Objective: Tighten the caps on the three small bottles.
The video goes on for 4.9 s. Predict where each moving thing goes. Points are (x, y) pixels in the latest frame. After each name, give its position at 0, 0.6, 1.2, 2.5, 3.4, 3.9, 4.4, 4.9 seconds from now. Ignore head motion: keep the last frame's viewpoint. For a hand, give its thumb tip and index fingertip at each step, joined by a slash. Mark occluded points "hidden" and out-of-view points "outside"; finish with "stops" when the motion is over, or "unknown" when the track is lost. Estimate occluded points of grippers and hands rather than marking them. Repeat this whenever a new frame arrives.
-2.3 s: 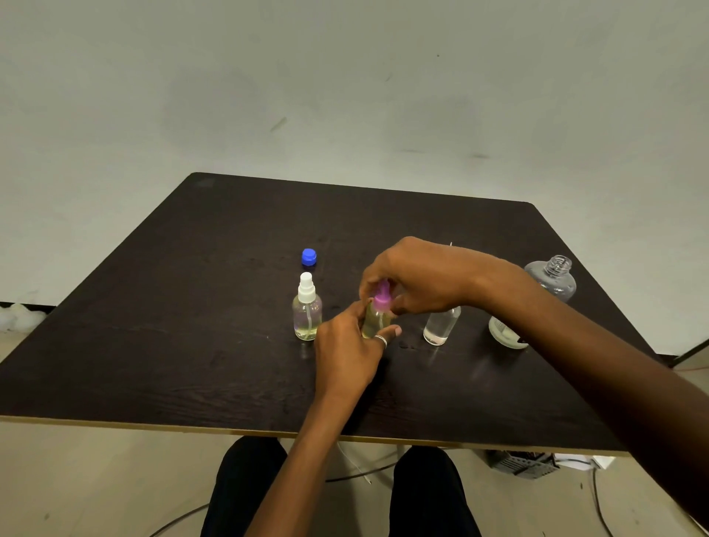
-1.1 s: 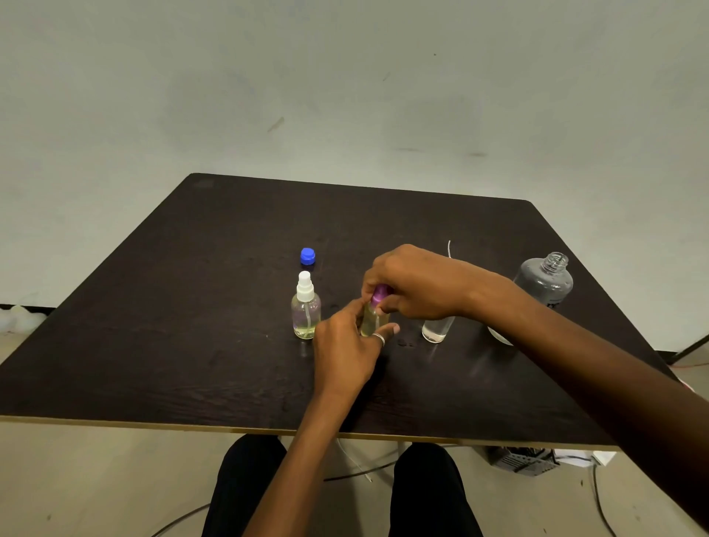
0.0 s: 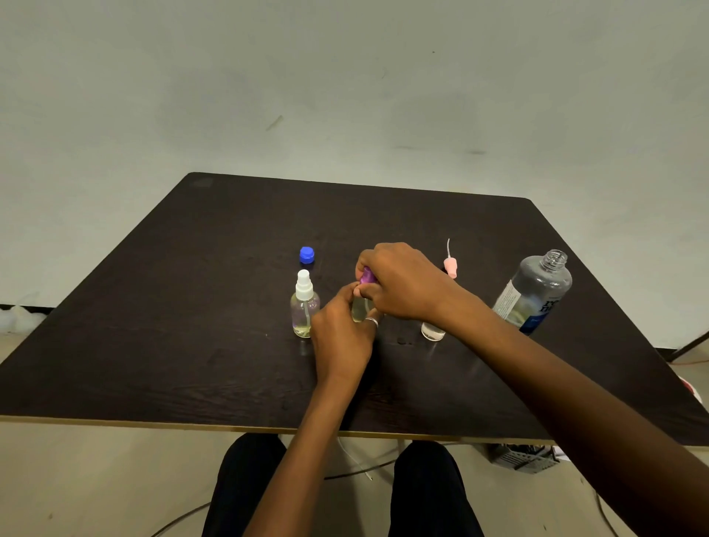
small clear spray bottle: (432, 331) (432, 331) (447, 304) (428, 302) stops
pink spray cap with tube: (451, 266) (451, 266) (450, 270) (470, 232) (441, 259) (431, 281) (431, 275) (432, 274)
left hand: (374, 312)/(364, 283) (415, 344)/(381, 307) (457, 319)/(434, 290) (440, 309)/(421, 291) (438, 310)/(416, 286) (437, 310)/(417, 289) (437, 311)/(415, 292) (438, 311)/(420, 295)
right hand: (358, 285)/(359, 276) (422, 229)/(423, 222) (443, 259)/(445, 260) (463, 245)/(454, 235) (439, 273)/(424, 262) (427, 290)/(415, 284) (415, 290)/(418, 280) (410, 278)/(440, 278)

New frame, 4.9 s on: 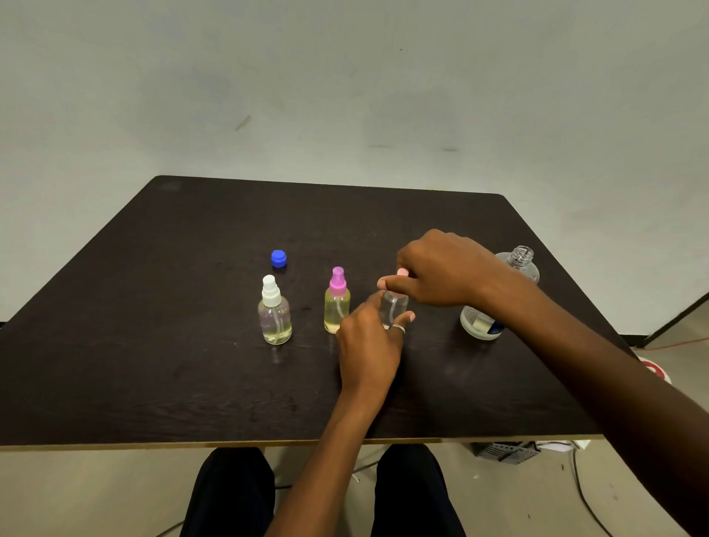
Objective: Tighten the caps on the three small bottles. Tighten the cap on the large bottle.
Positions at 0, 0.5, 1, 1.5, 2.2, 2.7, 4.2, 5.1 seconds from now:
large clear bottle with blue label: (485, 318) (485, 318) (485, 318) (485, 318) (485, 318) (485, 318) (170, 206) (204, 288)
left hand: (410, 312)/(392, 296) (409, 312)/(390, 295) (410, 310)/(391, 292) (410, 312)/(390, 292) (418, 321)/(371, 282) (523, 321)/(466, 255) (213, 228)/(166, 180) (231, 305)/(188, 266)
right hand: (379, 280)/(410, 279) (381, 279)/(417, 281) (399, 285)/(388, 285) (399, 284)/(394, 283) (398, 288)/(396, 246) (509, 242)/(513, 211) (168, 205)/(193, 185) (251, 235)/(245, 214)

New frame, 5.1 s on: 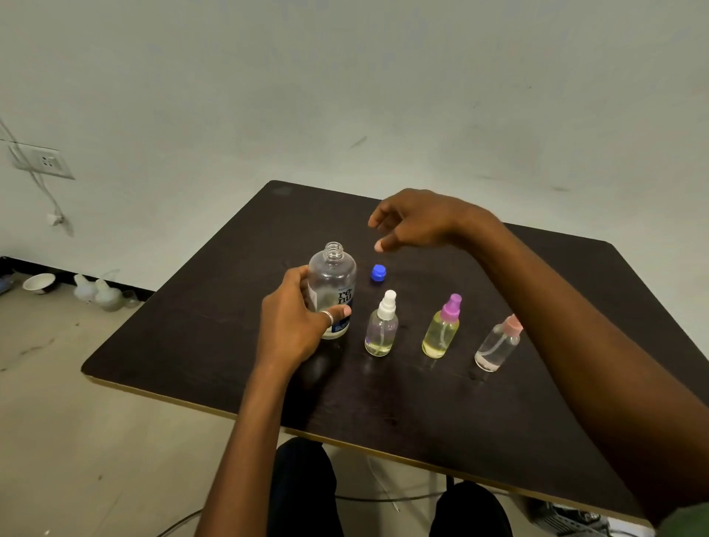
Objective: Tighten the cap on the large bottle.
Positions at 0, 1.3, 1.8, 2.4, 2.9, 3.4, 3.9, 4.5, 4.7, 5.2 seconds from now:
blue screw cap: (379, 272) (333, 239) (329, 245) (330, 240) (331, 255) (332, 246) (331, 255) (332, 246) stops
right hand: (378, 250)/(372, 229) (343, 247)/(321, 239) (330, 256)/(318, 244) (325, 251)/(319, 241) (311, 245)/(352, 240) (335, 250)/(320, 241) (308, 243)/(352, 237) (338, 246)/(316, 236) (333, 248)/(317, 236) (319, 246)/(347, 246)

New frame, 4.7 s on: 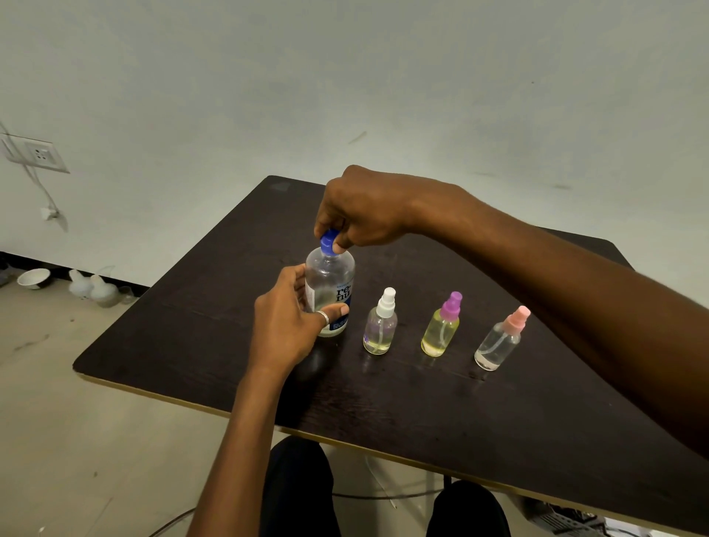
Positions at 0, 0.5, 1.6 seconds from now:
right hand: (331, 244)/(315, 232) (317, 242)/(346, 242) (312, 233)/(364, 244)

